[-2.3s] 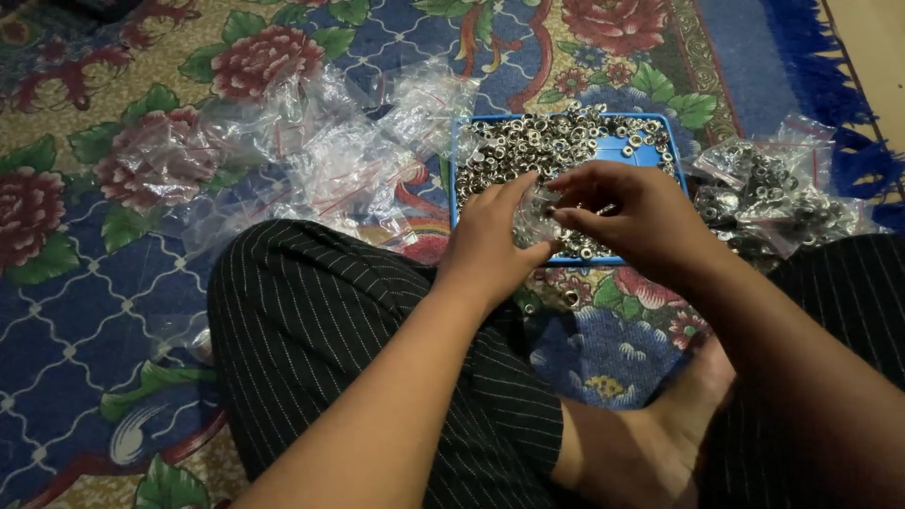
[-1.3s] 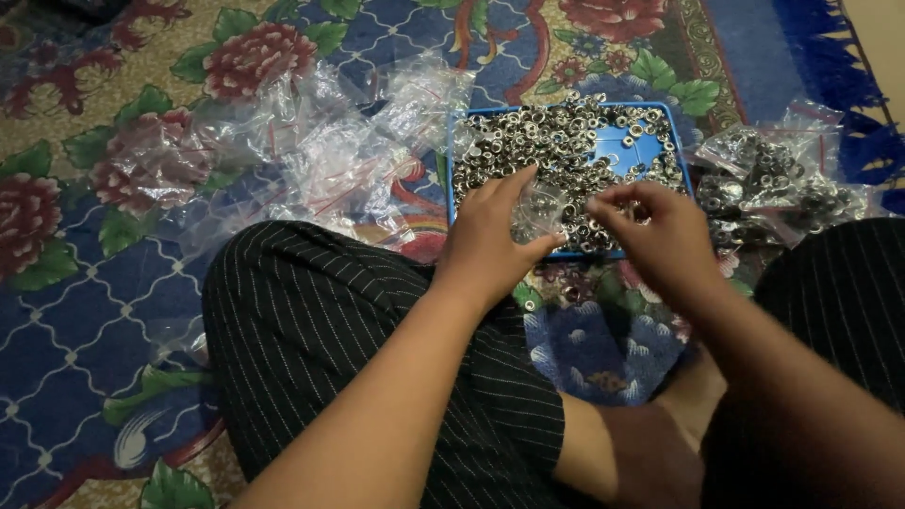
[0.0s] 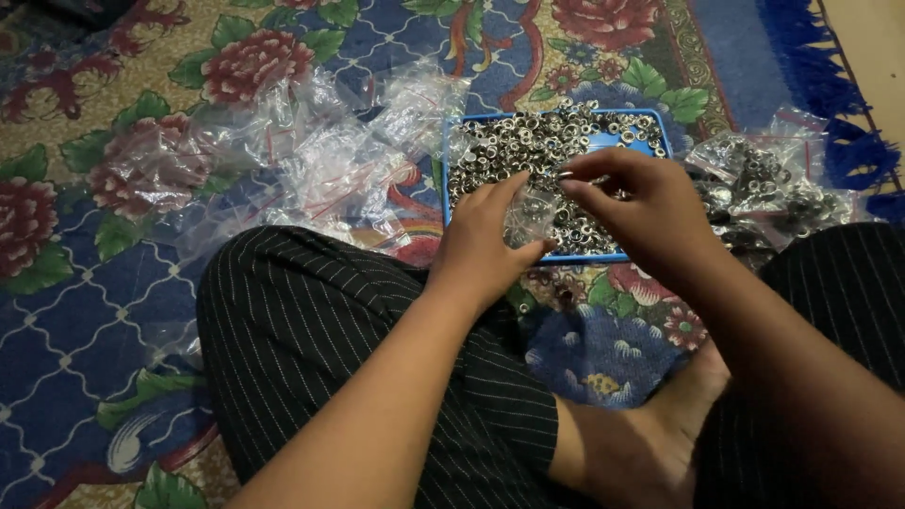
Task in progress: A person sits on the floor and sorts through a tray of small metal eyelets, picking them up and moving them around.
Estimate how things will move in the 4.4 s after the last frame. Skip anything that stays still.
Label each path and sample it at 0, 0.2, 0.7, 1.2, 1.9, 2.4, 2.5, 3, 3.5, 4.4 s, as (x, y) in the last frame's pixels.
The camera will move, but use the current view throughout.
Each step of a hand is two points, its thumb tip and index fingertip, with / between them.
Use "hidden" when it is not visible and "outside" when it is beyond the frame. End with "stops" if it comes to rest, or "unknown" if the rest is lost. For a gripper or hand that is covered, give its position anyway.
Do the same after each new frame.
left hand: (540, 252)/(524, 178) (540, 251)/(521, 177) (541, 250)/(522, 178) (541, 251)/(521, 179) (538, 249)/(519, 177) (543, 248)/(520, 176) (541, 247)/(518, 177) (542, 249)/(519, 177) (536, 253)/(519, 179) (560, 241)/(524, 190)
right hand: (570, 193)/(565, 171) (591, 211)/(575, 188) (587, 263)/(584, 251) (581, 253)/(583, 249) (584, 210)/(584, 202) (571, 254)/(571, 246) (573, 253)/(573, 246) (586, 213)/(588, 211) (559, 198)/(551, 178) (605, 248)/(608, 225)

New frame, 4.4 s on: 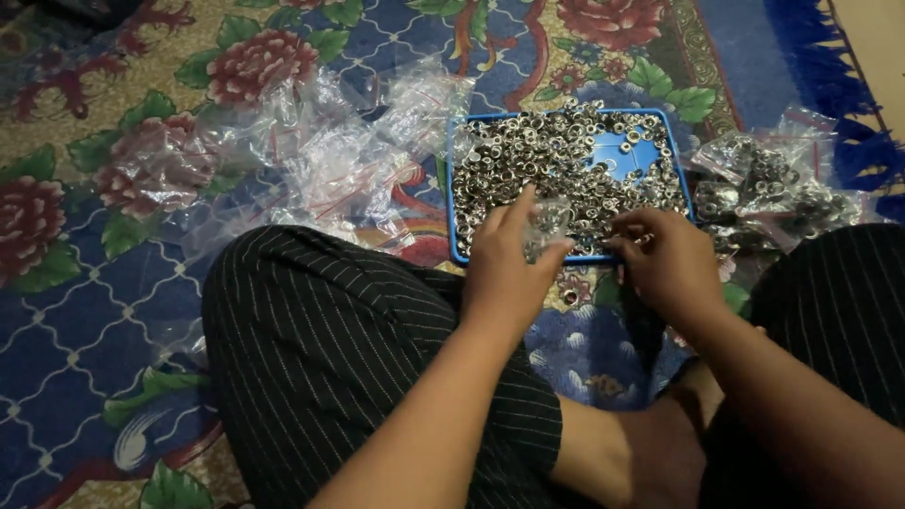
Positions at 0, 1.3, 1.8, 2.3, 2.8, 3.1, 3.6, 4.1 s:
small clear zip bag of eyelets: (546, 228) (550, 236) (543, 227) (578, 255) (569, 263) (576, 272) (573, 287) (578, 290)
left hand: (567, 246)/(529, 193) (576, 262)/(536, 195) (554, 251)/(520, 176) (561, 226)/(548, 219) (561, 236)/(538, 215) (571, 256)/(556, 222) (572, 268)/(564, 238) (580, 271)/(567, 237)
right hand: (611, 251)/(614, 228) (575, 223)/(564, 210) (564, 250)/(565, 197) (589, 225)/(577, 194) (590, 242)/(591, 209) (591, 253)/(585, 219) (593, 272)/(588, 227) (598, 278)/(596, 225)

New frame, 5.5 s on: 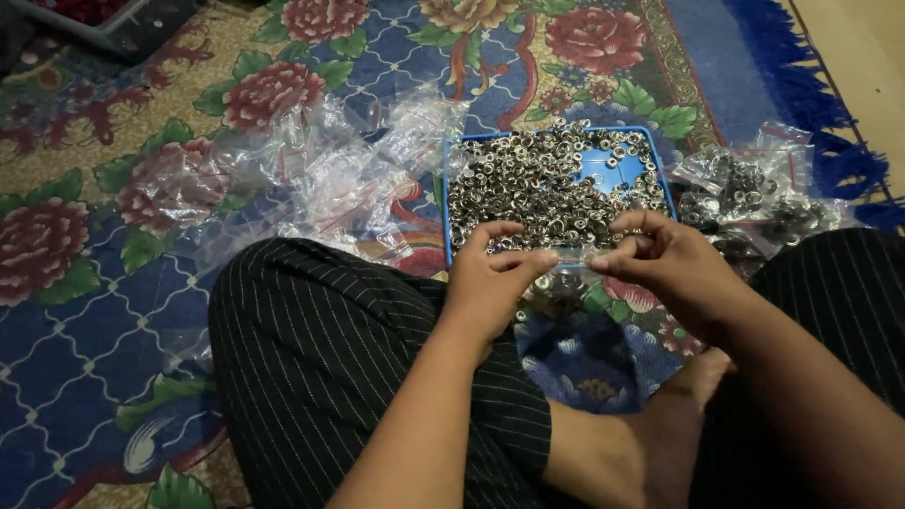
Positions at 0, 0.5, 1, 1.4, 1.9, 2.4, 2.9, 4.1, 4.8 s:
small clear zip bag of eyelets: (564, 283) (561, 295) (640, 201) (671, 130) (669, 138) stops
small clear zip bag: hidden hidden hidden hidden hidden (454, 175) (528, 206) (541, 263) (544, 270)
left hand: (557, 259)/(523, 234) (567, 278)/(552, 251) (543, 250)/(536, 240) (542, 248)/(534, 238) (517, 232)/(501, 229) (445, 165)/(437, 185) (524, 219)/(498, 209) (522, 258)/(513, 246) (534, 261)/(533, 263)
right hand: (598, 269)/(610, 232) (573, 296)/(585, 323) (694, 198)/(666, 203) (682, 199)/(658, 202) (574, 245)/(560, 251) (538, 244)/(519, 255) (539, 237)/(544, 232) (561, 266)/(562, 267) (557, 268)/(557, 265)

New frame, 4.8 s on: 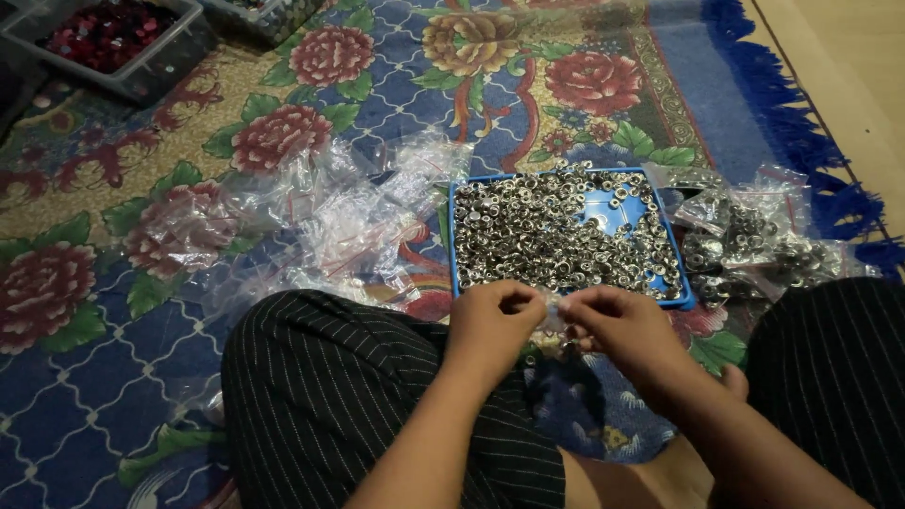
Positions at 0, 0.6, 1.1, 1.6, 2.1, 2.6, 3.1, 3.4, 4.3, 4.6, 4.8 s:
small clear zip bag: (552, 314) (556, 310) (562, 313) (555, 310) (556, 306) (530, 288) (531, 289) (541, 298) (530, 291) stops
left hand: (542, 306)/(540, 306) (562, 341)/(557, 271) (565, 344)/(560, 283) (571, 338)/(557, 280) (564, 325)/(550, 285) (552, 305)/(532, 269) (549, 306)/(533, 268) (556, 320)/(545, 281) (553, 301)/(528, 273) (551, 306)/(530, 272) (550, 315)/(531, 274)
right hand: (565, 312)/(564, 307) (567, 310)/(569, 287) (574, 300)/(560, 315) (571, 296)/(561, 318) (571, 290)/(557, 305) (582, 300)/(588, 282) (577, 288)/(582, 284) (559, 304)/(561, 297) (587, 285)/(588, 275) (574, 277)/(567, 266) (551, 289)/(548, 281)

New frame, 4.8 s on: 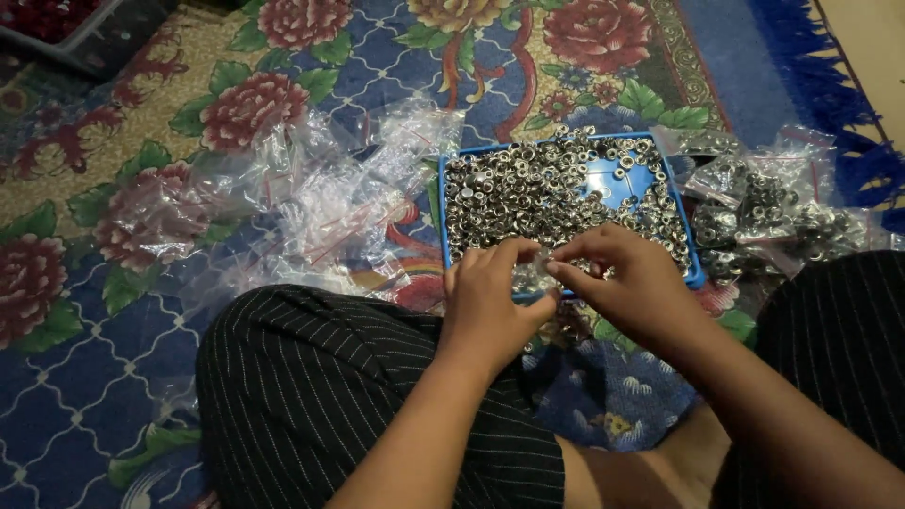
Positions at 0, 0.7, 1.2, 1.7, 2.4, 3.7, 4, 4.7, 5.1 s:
left hand: (555, 299)/(534, 255) (550, 287)/(524, 248) (553, 300)/(533, 254) (558, 278)/(533, 241) (558, 295)/(536, 252) (557, 293)/(532, 251) (557, 296)/(534, 252) (553, 287)/(528, 248) (568, 299)/(544, 255)
right hand: (555, 273)/(553, 263) (611, 254)/(610, 242) (557, 272)/(548, 259) (585, 281)/(588, 271) (596, 270)/(595, 261) (588, 249)/(586, 243) (565, 257)/(564, 255) (590, 275)/(593, 268) (569, 272)/(574, 264)

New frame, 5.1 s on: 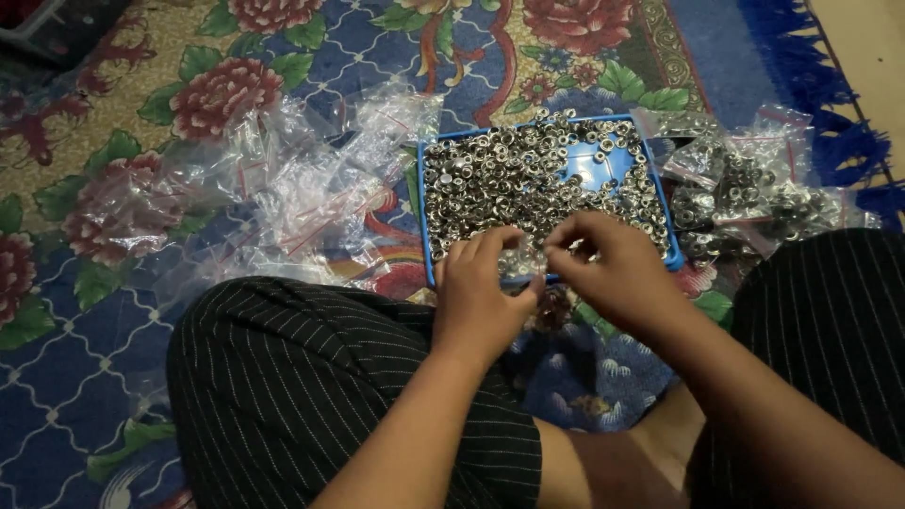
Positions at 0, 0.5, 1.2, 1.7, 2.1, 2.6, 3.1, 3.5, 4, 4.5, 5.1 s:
right hand: (545, 257)/(550, 249) (574, 274)/(574, 257) (542, 252)/(541, 242) (578, 268)/(574, 250) (566, 260)/(567, 254) (538, 255)/(537, 253) (580, 272)/(580, 258) (575, 267)/(576, 257) (534, 254)/(533, 242) (583, 277)/(581, 268) (550, 233)/(547, 210)

